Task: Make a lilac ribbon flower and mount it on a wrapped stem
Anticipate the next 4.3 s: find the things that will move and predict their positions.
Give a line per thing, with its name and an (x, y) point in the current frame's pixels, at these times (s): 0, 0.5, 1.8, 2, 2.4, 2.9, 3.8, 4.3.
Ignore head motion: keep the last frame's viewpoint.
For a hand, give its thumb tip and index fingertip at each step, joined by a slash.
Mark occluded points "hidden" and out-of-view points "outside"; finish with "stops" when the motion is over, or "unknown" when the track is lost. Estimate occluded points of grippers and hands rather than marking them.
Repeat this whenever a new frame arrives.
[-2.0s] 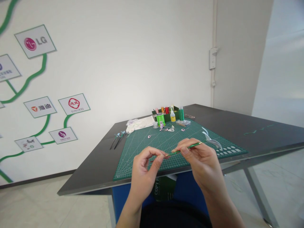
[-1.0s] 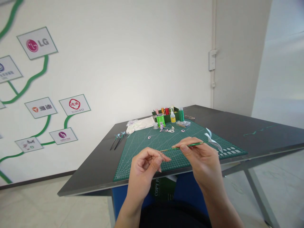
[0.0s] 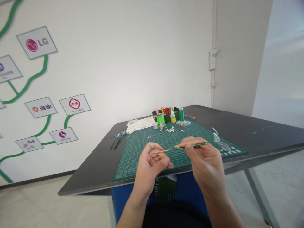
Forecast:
left hand: (172, 158)/(162, 152) (171, 160)/(170, 166) (172, 158)/(167, 153) (173, 161)/(169, 160) (166, 156)/(167, 160) (161, 153)/(163, 156) (170, 156)/(162, 150) (170, 157)/(166, 158)
right hand: (184, 143)/(181, 147) (182, 143)/(180, 148) (183, 145)/(180, 151) (184, 145)/(182, 150) (181, 145)/(179, 150) (178, 147)/(176, 151) (179, 147)/(177, 151) (182, 146)/(179, 150)

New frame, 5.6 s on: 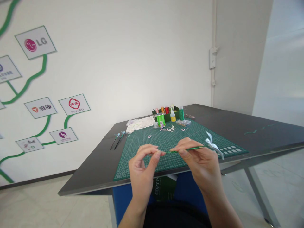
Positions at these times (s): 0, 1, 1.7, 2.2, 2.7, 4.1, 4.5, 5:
pale blue ribbon flower on green wrapped stem: (189, 149) (189, 149) (184, 146) (183, 145) (181, 144) (183, 147) (183, 149) (186, 149)
left hand: (158, 151)/(161, 154) (162, 151)/(164, 153) (164, 153)/(167, 156) (164, 153)/(162, 146) (160, 151)/(156, 145) (165, 155)/(167, 157) (166, 156)/(169, 160) (166, 157)/(168, 158)
right hand: (177, 147)/(174, 152) (179, 146)/(177, 152) (176, 144)/(174, 145) (176, 143)/(175, 146) (174, 143)/(172, 144) (177, 145)/(176, 149) (172, 148)/(172, 154) (175, 148)/(176, 152)

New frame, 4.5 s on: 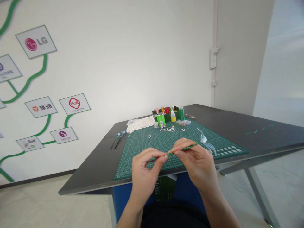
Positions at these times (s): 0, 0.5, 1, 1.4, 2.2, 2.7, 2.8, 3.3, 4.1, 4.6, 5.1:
pale blue ribbon flower on green wrapped stem: (183, 149) (186, 149) (182, 149) (181, 148) (177, 145) (166, 143) (163, 143) (159, 141) (152, 139) (118, 138) (105, 138)
left hand: (167, 156)/(169, 160) (167, 157)/(168, 158) (165, 155)/(168, 162) (165, 155)/(168, 159) (167, 154)/(167, 157) (168, 159)/(167, 160) (167, 156)/(166, 159) (161, 160)/(162, 160) (155, 150)/(154, 150) (122, 136)/(121, 136) (109, 142)/(106, 141)
right hand: (173, 148)/(173, 153) (176, 148)/(176, 152) (173, 148)/(173, 152) (171, 147)/(172, 152) (170, 145)/(170, 150) (163, 144)/(159, 141) (160, 145)/(159, 142) (154, 141)/(158, 149) (154, 139)/(155, 141) (165, 143)/(168, 149) (165, 144)/(168, 150)

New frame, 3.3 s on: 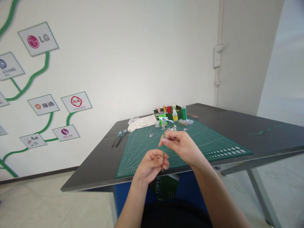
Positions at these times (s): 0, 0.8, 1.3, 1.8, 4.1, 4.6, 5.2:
pale blue ribbon flower on green wrapped stem: (164, 141) (155, 138) (120, 136) (107, 136) (113, 140) (113, 141) (110, 142)
lilac ribbon flower: (163, 124) (163, 124) (163, 124) (163, 124) (163, 124) (163, 124) (159, 111)
left hand: (164, 160)/(165, 159) (158, 149)/(157, 149) (124, 135)/(122, 134) (111, 140)/(108, 140) (117, 138)/(114, 136) (120, 139)/(118, 136) (122, 136)/(121, 133)
right hand: (158, 140)/(161, 148) (157, 138)/(158, 140) (167, 142)/(170, 149) (167, 143)/(170, 150) unknown

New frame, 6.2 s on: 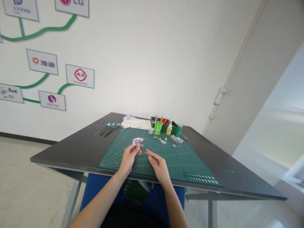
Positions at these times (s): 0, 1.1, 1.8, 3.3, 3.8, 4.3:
lilac ribbon flower: (138, 141) (145, 145) (143, 142) (153, 158) (150, 154) (148, 151)
length of green thread: (235, 172) (222, 163) (159, 153) (151, 198) (155, 211) (157, 193)
left hand: (142, 145)/(143, 148) (148, 149)/(148, 152) (146, 146)/(146, 149) (152, 155)/(156, 165) unknown
right hand: (149, 156)/(144, 154) (217, 153)/(218, 151) (156, 150)/(156, 153) (142, 203)/(135, 174) (153, 205)/(131, 178) (155, 192)/(144, 172)

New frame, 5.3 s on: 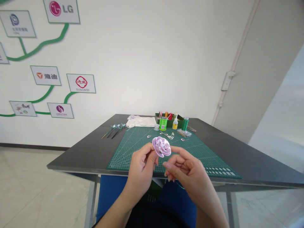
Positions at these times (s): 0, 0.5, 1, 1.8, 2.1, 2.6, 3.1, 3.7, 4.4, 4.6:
lilac ribbon flower: (161, 146) (165, 146) (162, 141) (162, 144) (163, 145) (164, 143) (167, 148) (161, 138) (167, 143) (161, 134)
length of green thread: (178, 183) (167, 174) (165, 151) (165, 155) (165, 155) (165, 155) (166, 155) (162, 147) (163, 133) (161, 134)
left hand: (160, 148)/(160, 161) (163, 147)/(160, 161) (161, 146)/(159, 159) (160, 149)/(159, 165) (162, 149)/(163, 156) (157, 146)/(159, 157) (153, 155)/(160, 156) (150, 143)/(155, 147) (153, 146)/(160, 149) (149, 139)/(158, 140)
right hand: (159, 163)/(161, 153) (165, 155)/(162, 162) (166, 148)/(163, 152) (163, 152)/(161, 157) (167, 152)/(162, 156) (165, 154)/(160, 155) (169, 155)/(163, 163) (162, 146)/(160, 155) (166, 129)/(157, 132) (160, 133)/(157, 140)

